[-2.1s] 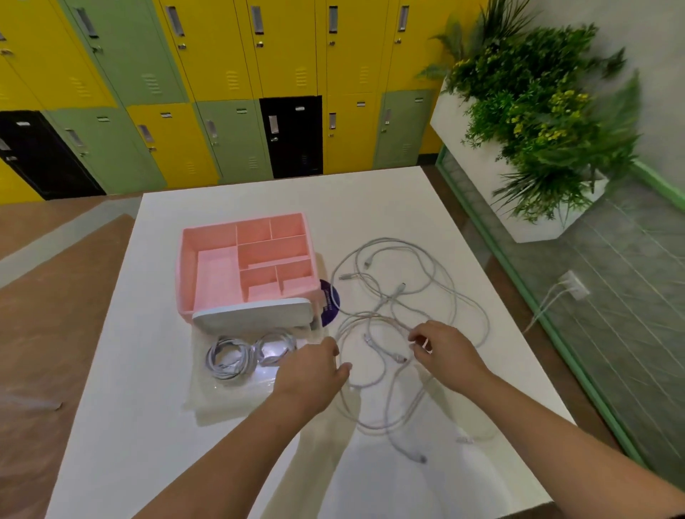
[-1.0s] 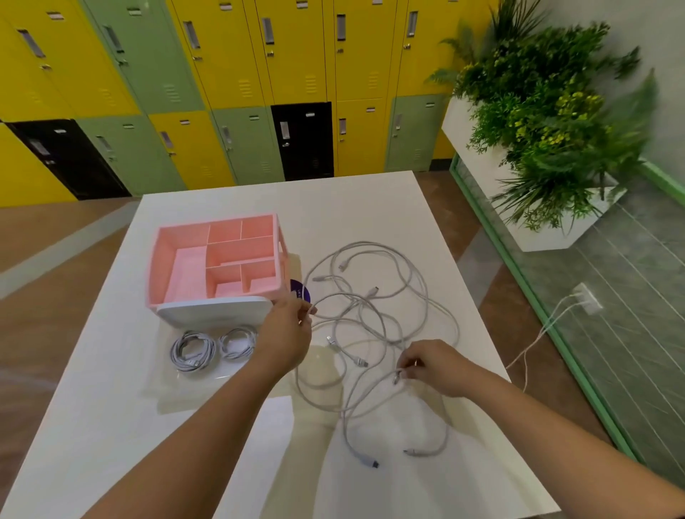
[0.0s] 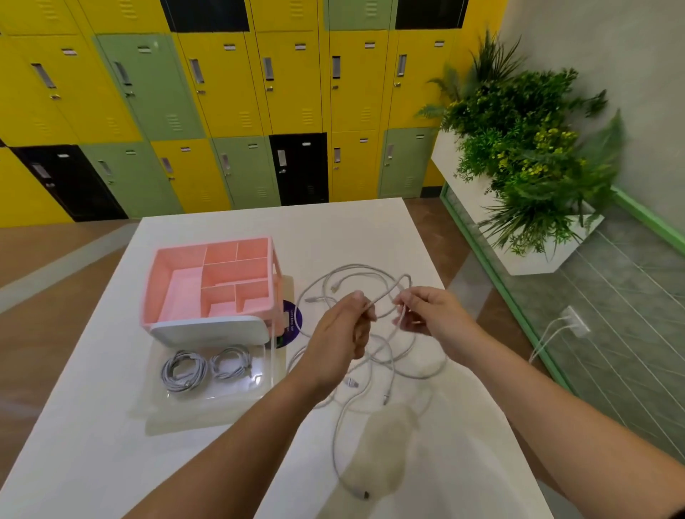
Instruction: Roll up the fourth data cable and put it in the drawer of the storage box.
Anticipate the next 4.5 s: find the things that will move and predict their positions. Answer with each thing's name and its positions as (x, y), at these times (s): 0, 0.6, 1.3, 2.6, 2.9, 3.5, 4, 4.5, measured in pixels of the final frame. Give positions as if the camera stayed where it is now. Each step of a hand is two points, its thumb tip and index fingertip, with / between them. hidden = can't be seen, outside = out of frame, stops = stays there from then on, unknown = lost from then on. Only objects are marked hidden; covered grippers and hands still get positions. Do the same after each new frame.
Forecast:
white data cable: (380, 332) (369, 388) (336, 307) (301, 353) (309, 327) (326, 292) (313, 321) (296, 332)
left hand: (364, 293)/(371, 323) (320, 316)/(335, 317) (294, 321)/(298, 342) (296, 325)/(299, 334) (296, 321)/(307, 343) (292, 305)/(314, 319) (310, 305)/(328, 298) (301, 316)/(310, 324)
right hand: (402, 294)/(394, 303) (332, 334)/(335, 351) (351, 296)/(348, 301) (302, 360)/(304, 368) (317, 305)/(321, 316) (351, 276)/(350, 282) (327, 335)/(320, 348) (297, 361)/(303, 370)

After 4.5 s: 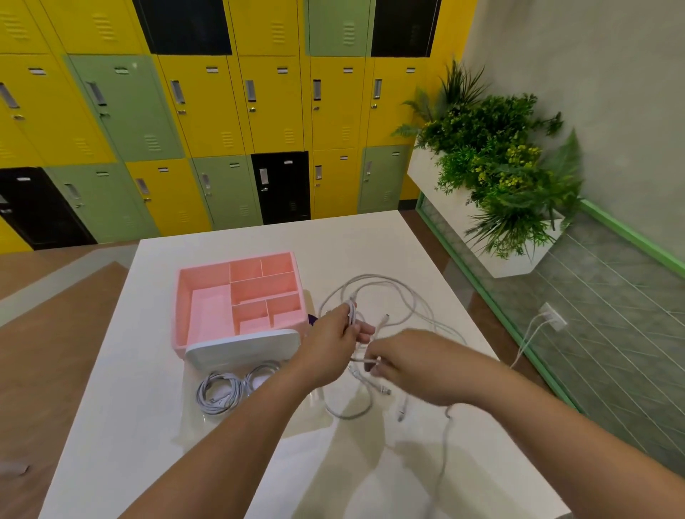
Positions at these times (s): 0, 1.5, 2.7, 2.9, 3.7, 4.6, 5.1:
white data cable: (356, 337) (361, 313) (372, 329) (372, 325) (369, 315) (356, 322) (348, 337)
left hand: (354, 323)/(363, 330) (364, 302)/(376, 306) (363, 301)/(371, 323) (365, 288)/(370, 317) (361, 287)/(363, 317) (349, 296)/(353, 322) (351, 302)/(346, 321)
right hand: (370, 364)/(374, 371) (357, 358)/(363, 369) (384, 303)/(367, 301) (377, 315)/(355, 309) (365, 319)/(370, 293) (365, 323)/(366, 313) (362, 342)/(357, 335)

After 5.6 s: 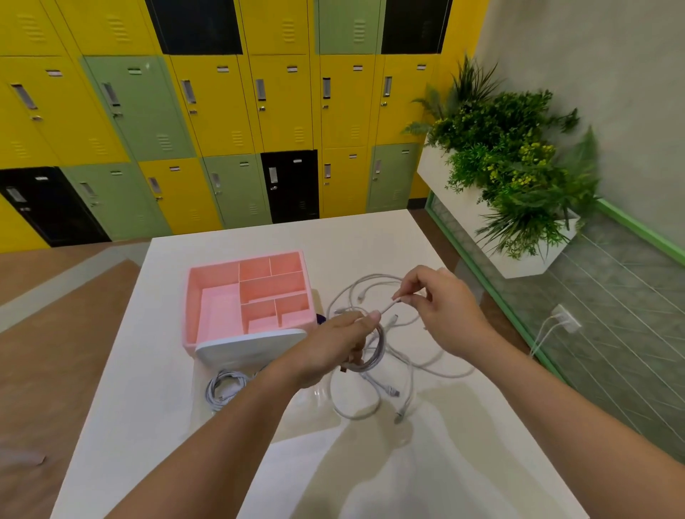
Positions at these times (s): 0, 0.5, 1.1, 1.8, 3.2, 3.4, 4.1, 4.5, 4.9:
white data cable: (370, 342) (371, 328) (387, 357) (383, 348) (384, 356) (389, 353) (371, 346) (369, 327) (375, 323)
left hand: (376, 311)/(357, 335) (366, 282)/(376, 323) (378, 332)/(375, 336) (380, 324)/(381, 343) (370, 326)/(360, 342) (372, 326)/(364, 341) (383, 317)/(369, 338) (365, 295)/(358, 323) (360, 291)/(361, 319)
right hand: (403, 295)/(401, 296) (368, 321)/(371, 324) (385, 343)/(389, 328) (388, 334)/(386, 326) (377, 331)/(381, 346) (374, 328)/(385, 342) (387, 311)/(393, 322) (399, 314)/(388, 304) (373, 322)/(369, 323)

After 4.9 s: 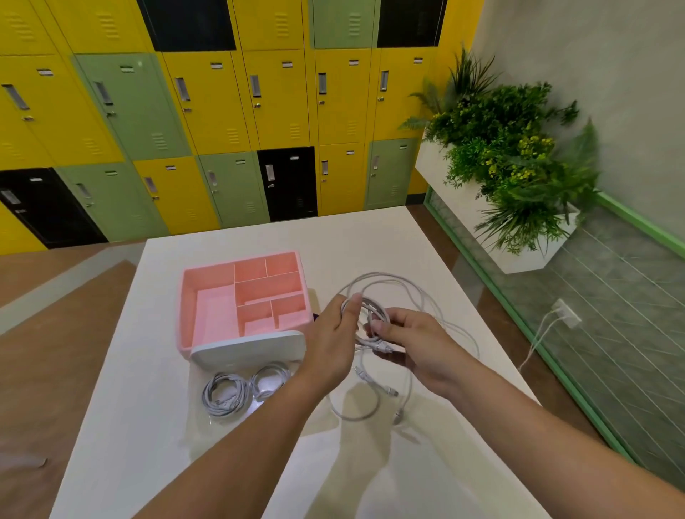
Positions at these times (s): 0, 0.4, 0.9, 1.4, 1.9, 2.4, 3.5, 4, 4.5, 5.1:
white data cable: (371, 325) (373, 337) (375, 340) (372, 340) (371, 343) (369, 345) (366, 339) (362, 329) (359, 328) (367, 327)
left hand: (356, 292)/(358, 321) (365, 321)/(365, 310) (362, 316)/(359, 326) (366, 317)/(365, 336) (357, 332)/(357, 331) (370, 335)/(357, 343) (369, 321)/(355, 341) (361, 307)/(355, 331) (355, 310)/(355, 327) (367, 311)/(368, 322)
right hand: (370, 324)/(365, 325) (377, 337)/(377, 313) (376, 336)/(376, 293) (376, 333)/(367, 302) (380, 332)/(373, 317) (377, 336)/(378, 321) (393, 313)/(385, 315) (366, 327)/(374, 317) (364, 324)/(366, 312) (378, 322)/(385, 309)

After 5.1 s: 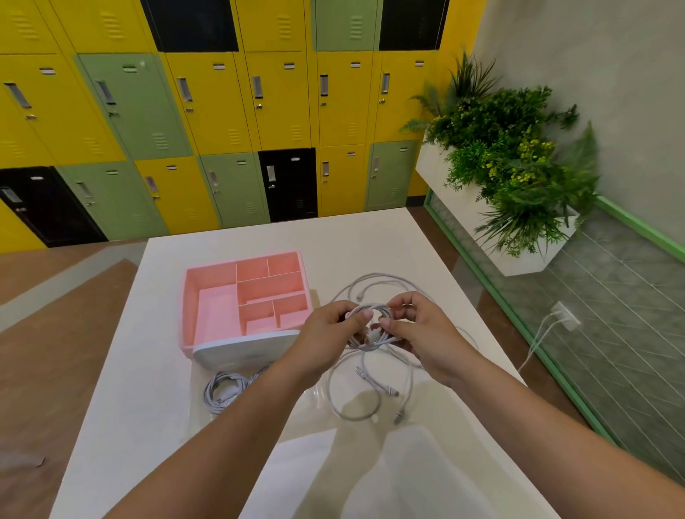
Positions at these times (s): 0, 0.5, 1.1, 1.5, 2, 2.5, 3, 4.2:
white data cable: (369, 326) (368, 351) (366, 333) (369, 335) (370, 369) (329, 370) (272, 372) (254, 380)
left hand: (369, 310)/(370, 322) (373, 305)/(358, 331) (362, 294)/(359, 316) (360, 298)/(360, 318) (361, 338)/(362, 349) (312, 354)/(318, 364) (220, 384)/(223, 368) (228, 393)/(230, 374)
right hand: (380, 322)/(387, 308) (369, 329)/(369, 309) (378, 320)/(383, 314) (376, 319)/(377, 316) (367, 344)/(361, 338) (334, 362)/(325, 349) (290, 365)/(276, 348) (263, 377)/(272, 382)

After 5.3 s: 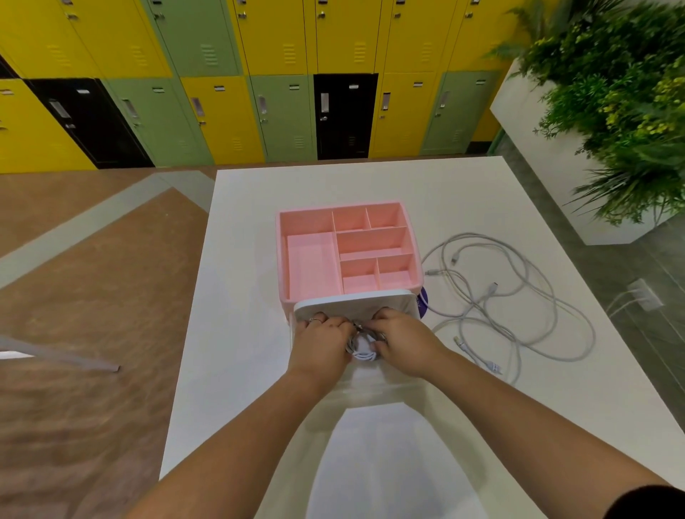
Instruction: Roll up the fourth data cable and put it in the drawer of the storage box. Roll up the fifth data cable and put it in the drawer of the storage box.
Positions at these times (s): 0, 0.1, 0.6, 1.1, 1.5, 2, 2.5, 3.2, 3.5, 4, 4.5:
white data cable: (512, 308) (512, 308) (512, 308) (512, 308) (512, 308) (512, 308) (515, 310) (515, 307) (532, 301) (585, 304) (572, 317)
left hand: (349, 342)/(355, 327) (349, 342)/(355, 326) (349, 339)/(356, 326) (348, 345)/(355, 325) (362, 351)/(362, 324) (426, 341)/(428, 326) (494, 348)/(495, 337) (511, 353)/(504, 338) (556, 344)/(531, 321) (620, 261)/(632, 285) (657, 201)/(684, 195)
right hand: (372, 342)/(357, 325) (374, 339)/(360, 327) (377, 340)/(357, 326) (370, 344)/(356, 324) (405, 333)/(383, 317) (478, 332)/(470, 326) (528, 359)/(527, 350) (522, 348)/(521, 326) (551, 317)/(548, 309) (601, 262)/(593, 244) (575, 273)/(582, 285)

